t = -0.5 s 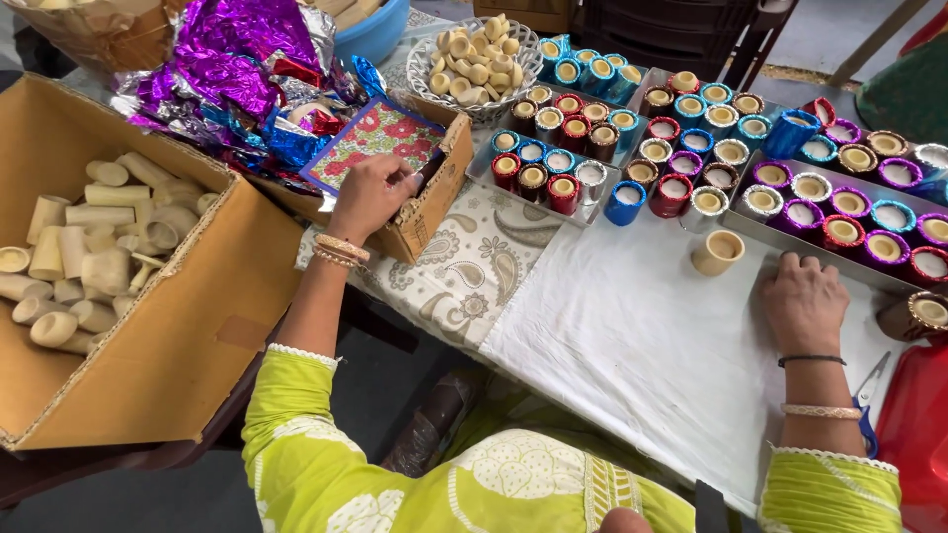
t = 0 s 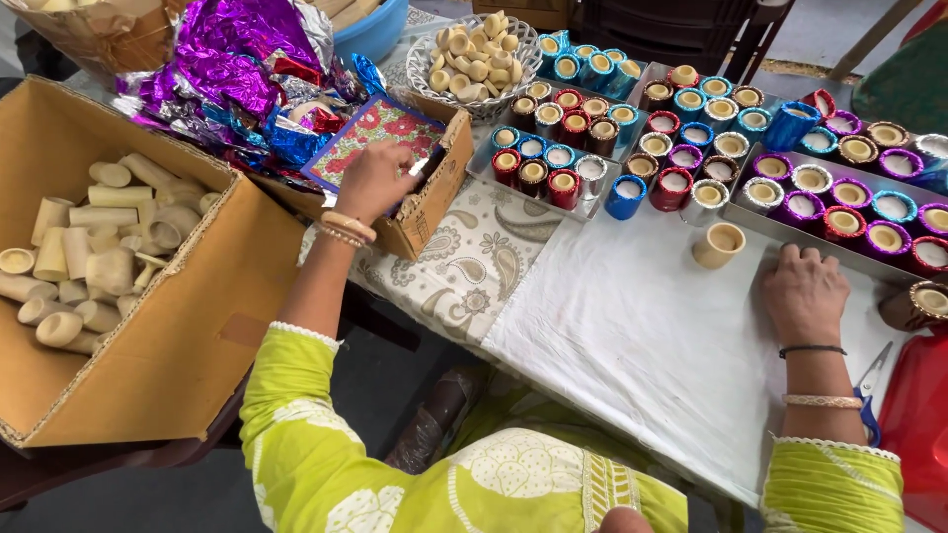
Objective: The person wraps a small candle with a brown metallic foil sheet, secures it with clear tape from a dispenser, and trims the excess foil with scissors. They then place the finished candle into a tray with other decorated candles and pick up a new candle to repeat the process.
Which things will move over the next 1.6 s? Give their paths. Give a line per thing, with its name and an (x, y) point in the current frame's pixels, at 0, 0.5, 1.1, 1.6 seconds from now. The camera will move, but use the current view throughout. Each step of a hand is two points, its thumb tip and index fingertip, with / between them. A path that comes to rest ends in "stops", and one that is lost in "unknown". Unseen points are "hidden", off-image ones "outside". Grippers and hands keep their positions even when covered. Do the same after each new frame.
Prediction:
brown metallic foil sheet: (430, 163) (441, 114) (734, 357) (754, 262)
left hand: (418, 176)/(408, 165) (422, 92)/(416, 98) (738, 275)/(748, 270) (716, 208)/(710, 202)
right hand: (780, 270)/(790, 265) (768, 264)/(797, 257) (874, 228)/(767, 201) (859, 253)/(798, 216)

